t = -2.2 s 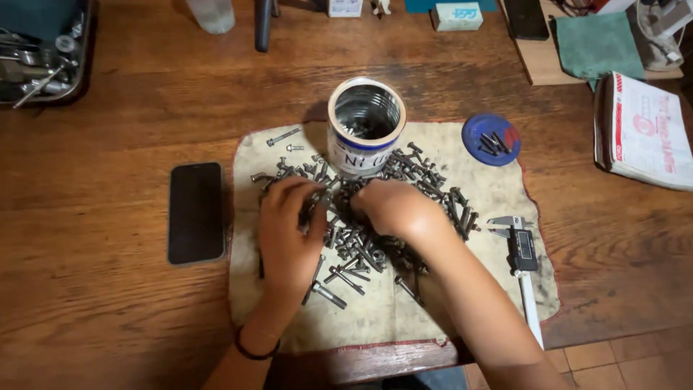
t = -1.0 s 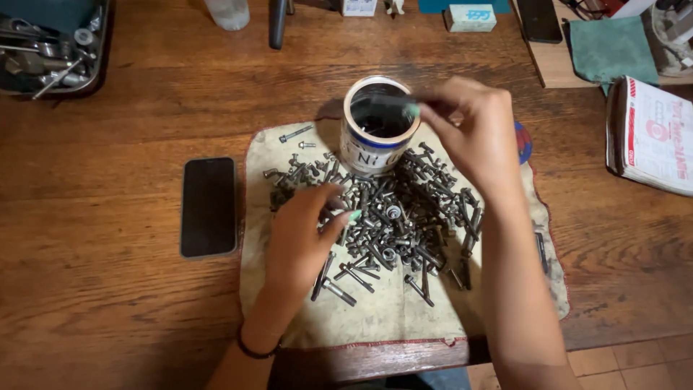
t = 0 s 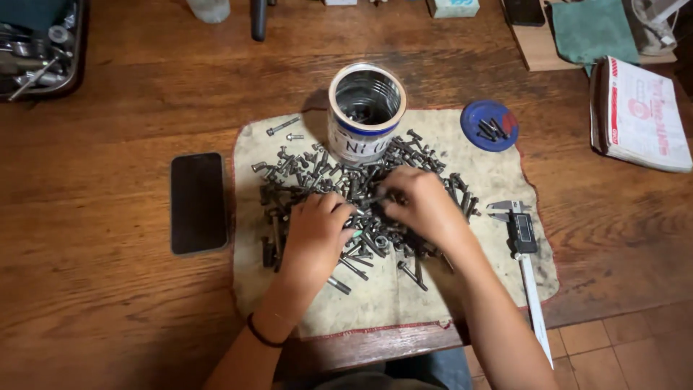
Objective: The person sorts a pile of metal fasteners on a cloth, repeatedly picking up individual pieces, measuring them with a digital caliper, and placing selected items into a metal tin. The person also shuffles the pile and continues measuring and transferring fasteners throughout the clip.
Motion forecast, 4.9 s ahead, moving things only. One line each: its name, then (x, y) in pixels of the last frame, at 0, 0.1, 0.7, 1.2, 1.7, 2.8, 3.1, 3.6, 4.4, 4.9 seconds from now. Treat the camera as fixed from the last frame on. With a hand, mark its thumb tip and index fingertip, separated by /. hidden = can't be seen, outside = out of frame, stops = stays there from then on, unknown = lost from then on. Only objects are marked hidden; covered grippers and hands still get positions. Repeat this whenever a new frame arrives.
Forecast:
digital caliper: (523, 243) (523, 243) (523, 243) (523, 243) (523, 243) (526, 244) (538, 250) (557, 246) (459, 235) (454, 234)
slim black bolt: hidden hidden hidden hidden (357, 202) (386, 218) (386, 218) (384, 216) (384, 207) (390, 208)
left hand: (351, 233)/(351, 213) (352, 232)/(351, 213) (364, 240)/(353, 229) (331, 239)/(345, 229) (351, 207)/(353, 199) (383, 225)/(387, 214) (379, 224)/(384, 214) (376, 223)/(382, 216) (362, 217)/(380, 207) (361, 220)/(381, 208)
right hand: (383, 209)/(380, 193) (388, 198)/(384, 185) (396, 174)/(399, 158) (395, 133)/(394, 119) (372, 205)/(369, 190) (514, 273)/(543, 261) (523, 279)/(558, 260) (547, 261)/(559, 249) (445, 261)/(469, 278) (443, 261)/(461, 269)

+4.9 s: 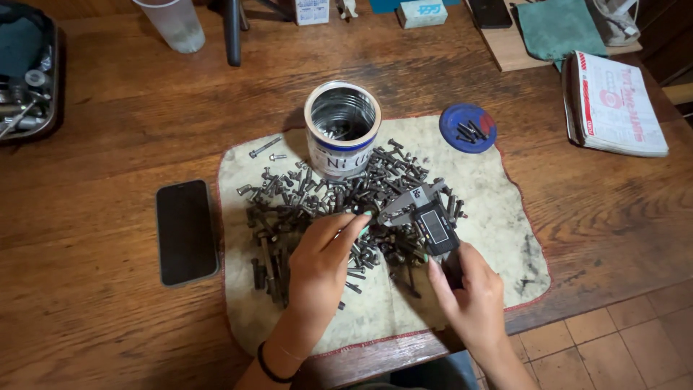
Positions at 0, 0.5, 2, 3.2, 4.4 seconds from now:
digital caliper: (439, 236) (442, 237) (444, 235) (458, 235) (451, 237)
left hand: (347, 231)/(365, 218) (350, 232)/(369, 220) (362, 235)/(362, 221) (365, 236)/(371, 223) (359, 233)/(369, 222)
right hand: (432, 264)/(451, 270) (436, 264)/(458, 277) (439, 266)/(455, 248) (454, 258)/(475, 250) (453, 260)/(473, 248)

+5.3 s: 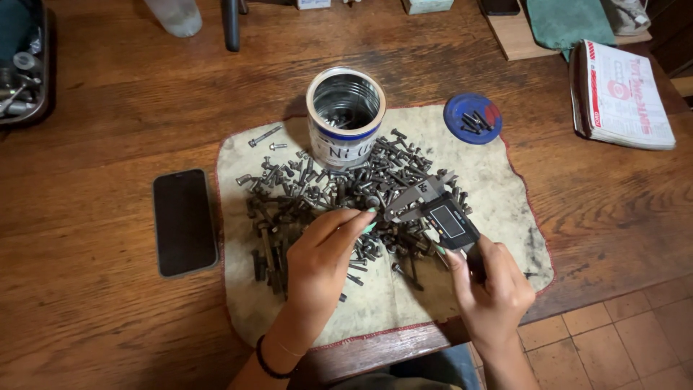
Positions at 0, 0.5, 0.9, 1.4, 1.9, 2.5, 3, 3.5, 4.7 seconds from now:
digital caliper: (455, 230) (454, 230) (453, 228) (450, 222) (450, 221) (452, 216) (452, 217) (452, 217) (511, 229)
slim black bolt: (380, 214) (380, 214) (380, 215) (382, 215) (382, 214) (376, 219) (375, 221) (375, 221) (472, 116)
left hand: (361, 228)/(371, 215) (361, 228)/(371, 215) (362, 227)/(371, 213) (366, 229)/(372, 213) (367, 229)/(373, 211) (375, 233)/(372, 211) (369, 229)/(373, 213) (370, 229)/(372, 213) (469, 104)/(477, 103)
right hand: (454, 252)/(474, 244) (454, 250)/(475, 245) (453, 250)/(474, 241) (448, 247)/(469, 239) (447, 246)/(467, 241) (448, 243)/(466, 235) (448, 244)/(467, 237) (449, 244)/(468, 238) (498, 255)/(517, 246)

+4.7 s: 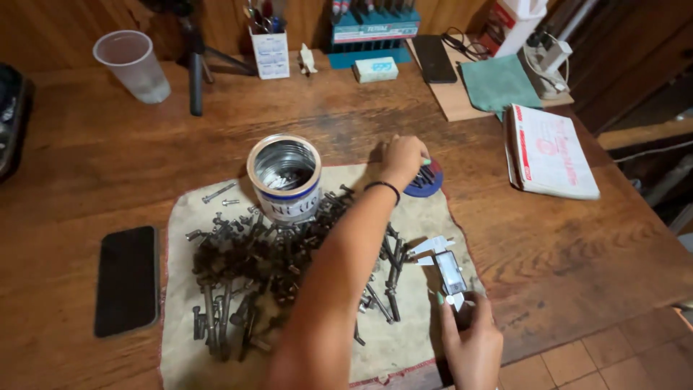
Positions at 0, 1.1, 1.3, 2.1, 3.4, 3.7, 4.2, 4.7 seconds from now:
digital caliper: (453, 282) (448, 282) (449, 278) (442, 268) stops
short dark fastener: hidden hidden hidden hidden hidden hidden (279, 247) (282, 147)
left hand: (421, 160)/(428, 159) (419, 171)/(432, 160) (362, 235)/(372, 221) (253, 273)/(258, 268) (252, 300)/(263, 276) (259, 290)/(261, 274) (257, 279)/(264, 256) (256, 274)/(249, 261)
right hand: (445, 307)/(465, 298) (436, 303)/(464, 288) (442, 298)/(473, 291) (331, 270)/(337, 255) (276, 183)/(276, 173) (297, 246)/(275, 251) (293, 253)/(276, 254) (279, 160)/(278, 128)

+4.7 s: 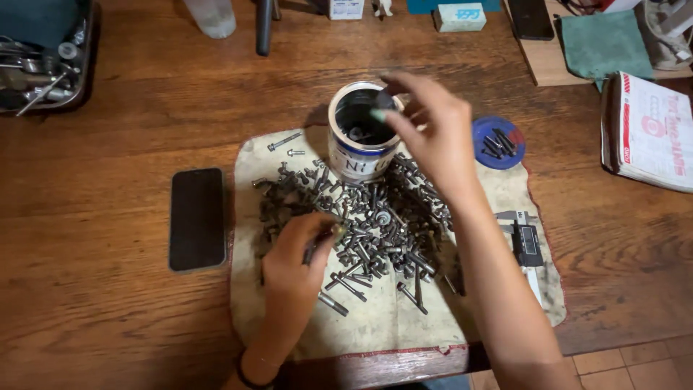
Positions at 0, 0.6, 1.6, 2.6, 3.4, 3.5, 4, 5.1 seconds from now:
steel hex bolt: (323, 237) (366, 114) hidden hidden hidden hidden hidden hidden
small dark bolt: hidden hidden hidden (391, 235) (369, 189) (370, 186) hidden hidden
left hand: (336, 237)/(332, 222) (369, 124)/(365, 80) (365, 213)/(370, 207) (395, 243)/(399, 219) (373, 198)/(354, 181) (373, 199)/(352, 175) (362, 248)/(371, 236) (374, 264)/(380, 259)
right hand: (378, 117)/(383, 79) (397, 191)/(401, 184) (390, 200)/(387, 191) (401, 104)/(408, 99) (376, 206)/(376, 183) (377, 194)/(380, 183) (384, 113)/(383, 84) (390, 91)/(397, 71)

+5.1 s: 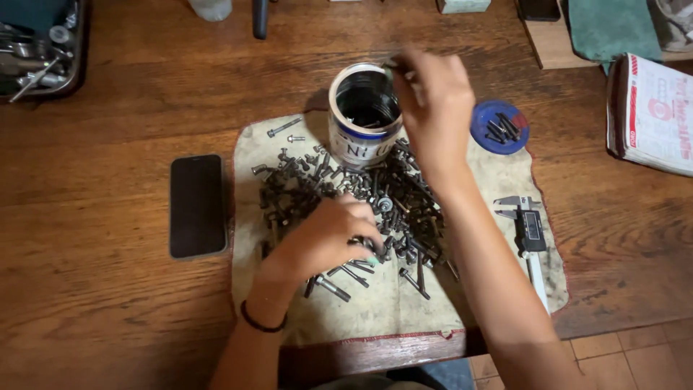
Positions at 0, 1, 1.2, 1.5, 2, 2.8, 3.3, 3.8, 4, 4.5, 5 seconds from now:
long silver bolt: (368, 246) (362, 165) (351, 152) hidden hidden hidden hidden hidden hidden hidden hidden
thin steel bolt: hidden hidden hidden hidden hidden hidden hidden (340, 196) (351, 180) (382, 196) (388, 205)
left hand: (374, 255)/(380, 250) (336, 169)/(333, 159) (337, 170)/(328, 150) (354, 252)/(351, 247) (340, 257)/(342, 257) (323, 231)/(327, 232) (321, 210)/(323, 210) (334, 207)/(337, 195) (348, 189)/(350, 182) (375, 199)/(384, 190) (393, 215)/(387, 191)
right hand: (390, 76)/(396, 55) (372, 184)/(353, 172) (371, 148)/(360, 143) (373, 94)/(378, 57) (398, 85)/(406, 49) (399, 205)/(391, 202) (366, 211)/(360, 206) (348, 201)/(347, 194) (358, 191)/(348, 174) (663, 226)/(651, 197) (515, 281)/(553, 273)

